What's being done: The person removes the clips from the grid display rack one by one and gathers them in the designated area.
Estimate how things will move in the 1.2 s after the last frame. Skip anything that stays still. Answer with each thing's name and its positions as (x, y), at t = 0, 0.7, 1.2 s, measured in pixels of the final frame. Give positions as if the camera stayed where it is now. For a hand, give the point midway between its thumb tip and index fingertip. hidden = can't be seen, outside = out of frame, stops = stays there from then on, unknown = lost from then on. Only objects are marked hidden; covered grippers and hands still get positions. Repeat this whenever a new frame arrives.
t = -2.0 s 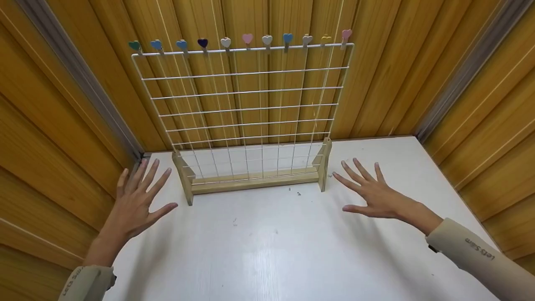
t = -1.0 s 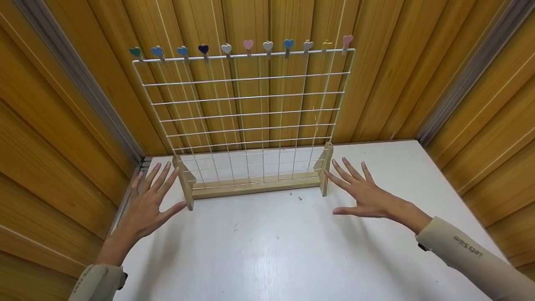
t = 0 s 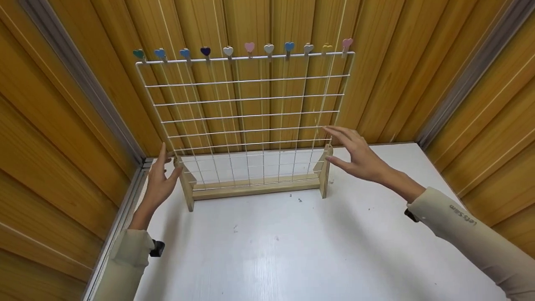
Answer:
right hand: (329, 146) (355, 59) (354, 48)

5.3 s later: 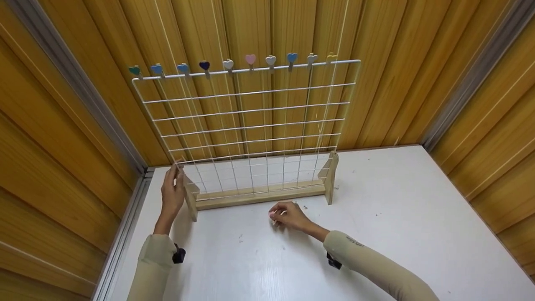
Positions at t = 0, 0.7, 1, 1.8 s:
right hand: (274, 218) (274, 220) (274, 218) (288, 181)

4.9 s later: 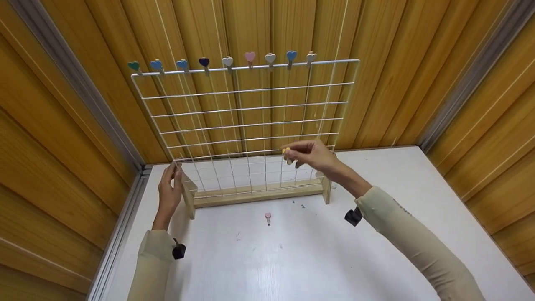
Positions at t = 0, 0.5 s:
yellow heart clip: (286, 154) (280, 197)
right hand: (288, 155) (283, 198)

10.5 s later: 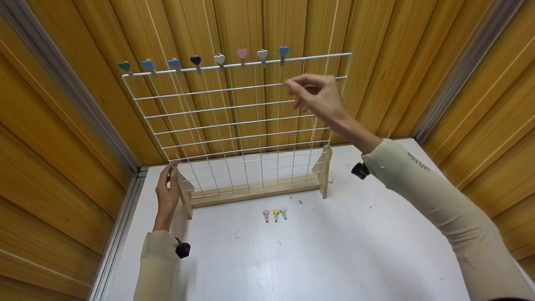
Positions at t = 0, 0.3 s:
right hand: (292, 88) (292, 44)

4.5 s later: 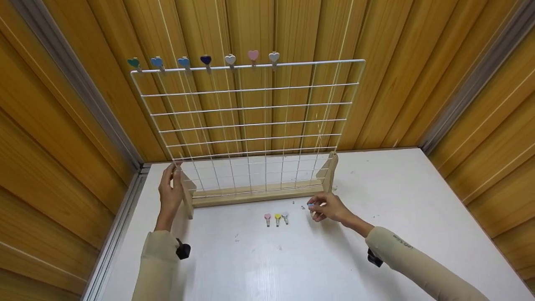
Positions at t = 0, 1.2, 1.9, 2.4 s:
blue heart clip: (312, 208) (297, 216) stops
right hand: (315, 210) (301, 216) (300, 214) (306, 196)

